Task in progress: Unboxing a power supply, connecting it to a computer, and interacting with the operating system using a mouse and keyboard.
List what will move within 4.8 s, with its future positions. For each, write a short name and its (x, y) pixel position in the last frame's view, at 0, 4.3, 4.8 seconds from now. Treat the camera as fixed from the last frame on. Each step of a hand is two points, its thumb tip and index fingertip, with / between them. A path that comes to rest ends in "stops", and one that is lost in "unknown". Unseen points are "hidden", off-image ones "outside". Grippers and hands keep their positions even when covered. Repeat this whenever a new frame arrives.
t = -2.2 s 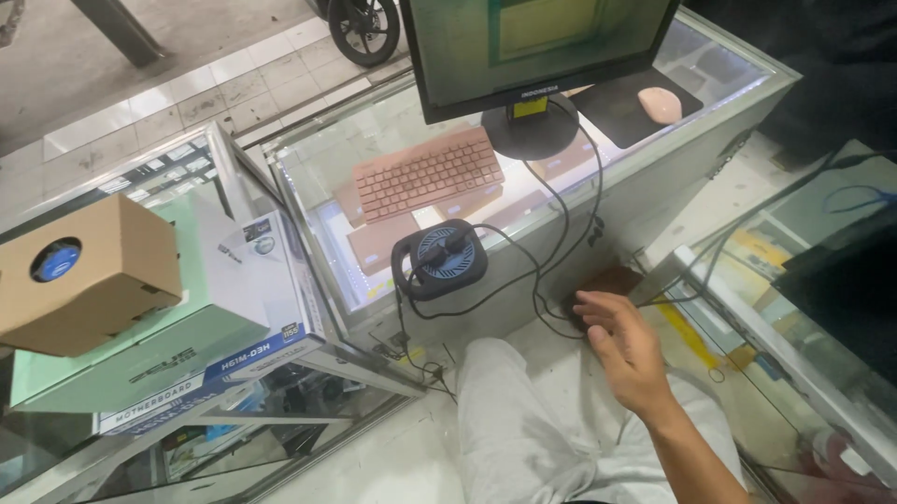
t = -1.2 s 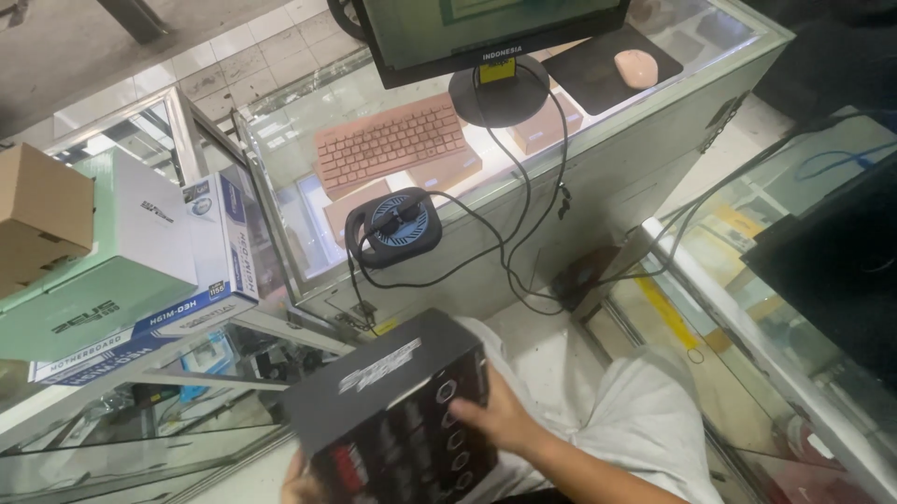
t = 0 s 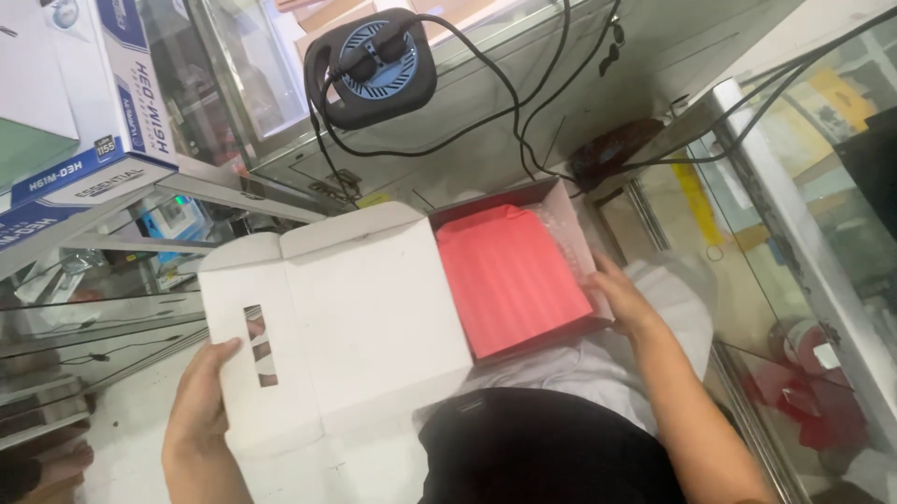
black power supply with colored cables: hidden (561, 483) outside
right hand: (583, 279)/(585, 243) (530, 465)/(583, 467) outside

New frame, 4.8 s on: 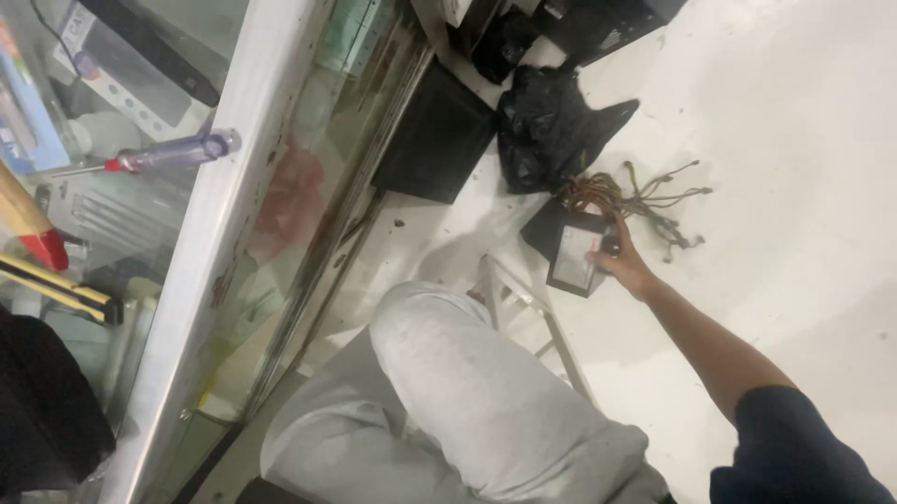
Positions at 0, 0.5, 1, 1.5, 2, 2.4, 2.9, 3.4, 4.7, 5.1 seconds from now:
black power supply with colored cables: (583, 252) (709, 319) outside outside outside outside outside outside outside outside
right hand: (584, 253)/(606, 214) (824, 411)/(742, 278) outside outside outside outside outside outside outside outside

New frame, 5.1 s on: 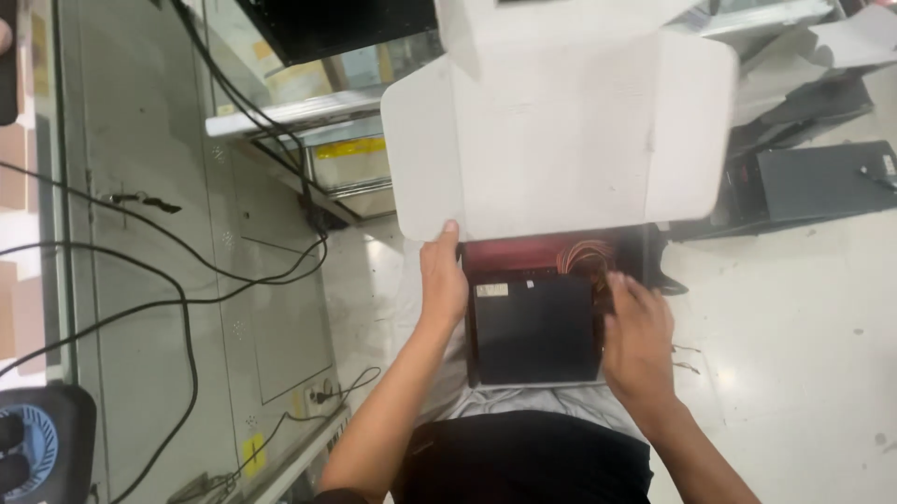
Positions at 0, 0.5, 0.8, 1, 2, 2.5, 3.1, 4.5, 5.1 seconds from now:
black Striker Power cardboard box: (554, 273) (569, 249) (588, 275) (577, 290) (601, 273) (566, 234) (561, 248) (594, 253) (604, 262)
black power supply with colored cables: (535, 330) (536, 302) hidden hidden hidden (532, 281) (538, 272) (536, 302) (524, 314)
left hand: (461, 217)/(454, 220) (493, 213)/(469, 195) (521, 292)/(490, 209) (504, 317)/(480, 214) (492, 275)/(487, 203) (498, 122)/(497, 148) (500, 201)/(501, 149) (488, 233)/(486, 175) (494, 229)/(497, 183)
right hand: (611, 319)/(610, 278) (697, 204)/(682, 173) (651, 249)/(642, 208) (663, 257)/(643, 226) (614, 230)/(624, 198) (614, 277)/(617, 241) (585, 220)/(592, 207) (677, 275)/(684, 273) (676, 273)/(675, 275)

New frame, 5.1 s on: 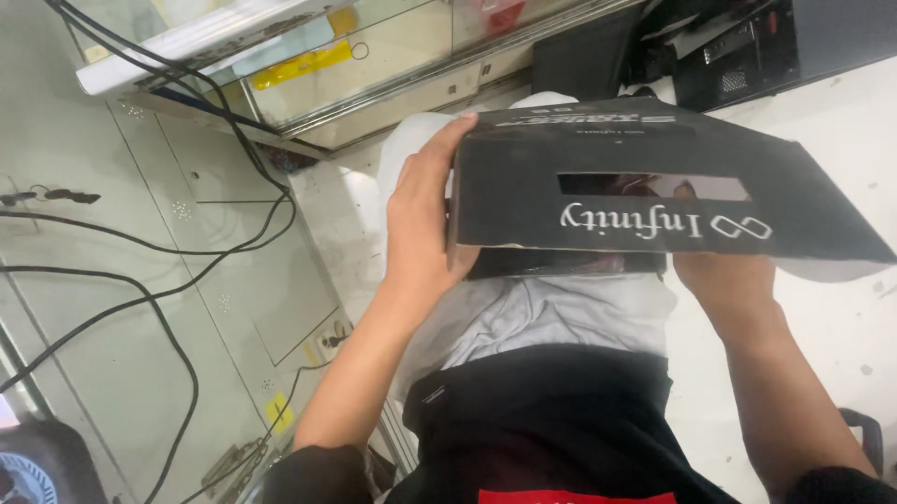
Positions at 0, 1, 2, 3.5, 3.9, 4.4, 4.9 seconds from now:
black Striker Power cardboard box: (617, 189) (568, 200) (530, 121) (500, 143) (593, 218) (760, 141) outside
left hand: (476, 182)/(471, 119) (493, 249)/(484, 190) (489, 176)/(417, 50) (481, 180)/(450, 106) (538, 346)/(596, 307) (557, 206)/(593, 139) (571, 178)/(561, 108)
right hand: (699, 180)/(697, 179) (684, 195)/(690, 157) (681, 96)/(695, 65) (589, 15)/(551, 37) (726, 173)/(690, 200) (741, 227)/(707, 214) (853, 77)/(867, 73)

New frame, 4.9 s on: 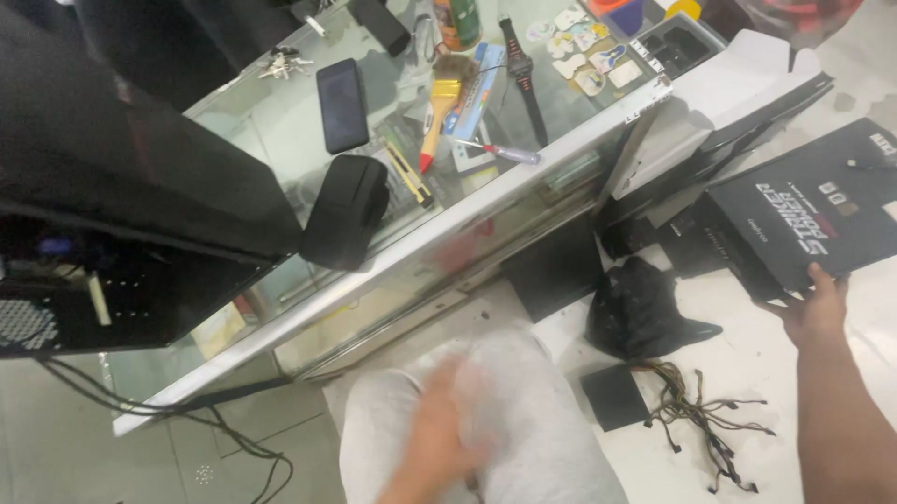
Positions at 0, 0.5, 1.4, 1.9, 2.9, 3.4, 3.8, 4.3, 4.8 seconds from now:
black Striker Power cardboard box: (799, 217) (777, 224) (777, 224) (777, 224) (777, 224) (777, 224) (777, 224) (777, 224) hidden
black zippered pouch: (345, 210) (345, 210) (345, 210) (345, 210) (345, 210) (372, 207) (540, 84) hidden hidden
left hand: (500, 440)/(478, 373) (458, 405)/(444, 375) (580, 427)/(587, 395) (574, 374)/(581, 366) (379, 467)/(371, 441) (360, 440)/(353, 420) (356, 443)/(347, 424) (325, 453)/(311, 437) outside
right hand: (809, 266)/(827, 257) (798, 312)/(780, 315) (593, 402)/(604, 393) (569, 284)/(571, 284) (322, 257)/(354, 204) (381, 216)/(404, 177) (561, 113)/(583, 72) unknown

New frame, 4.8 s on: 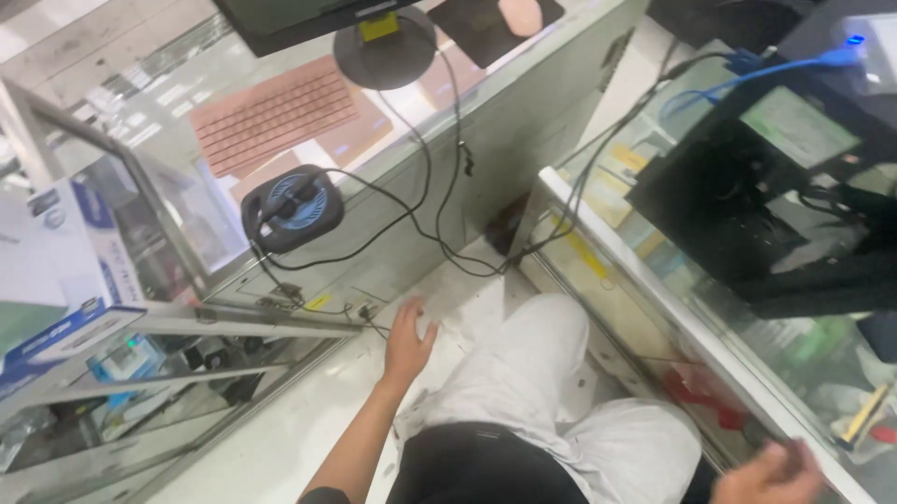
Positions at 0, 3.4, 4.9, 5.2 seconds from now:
left hand: (435, 321)/(427, 299) (730, 416)/(746, 360) (661, 390)/(656, 409) (643, 390)/(653, 407)
right hand: (736, 425)/(758, 418) (813, 443)/(864, 459) (692, 420)/(670, 412) (647, 437)/(632, 415)

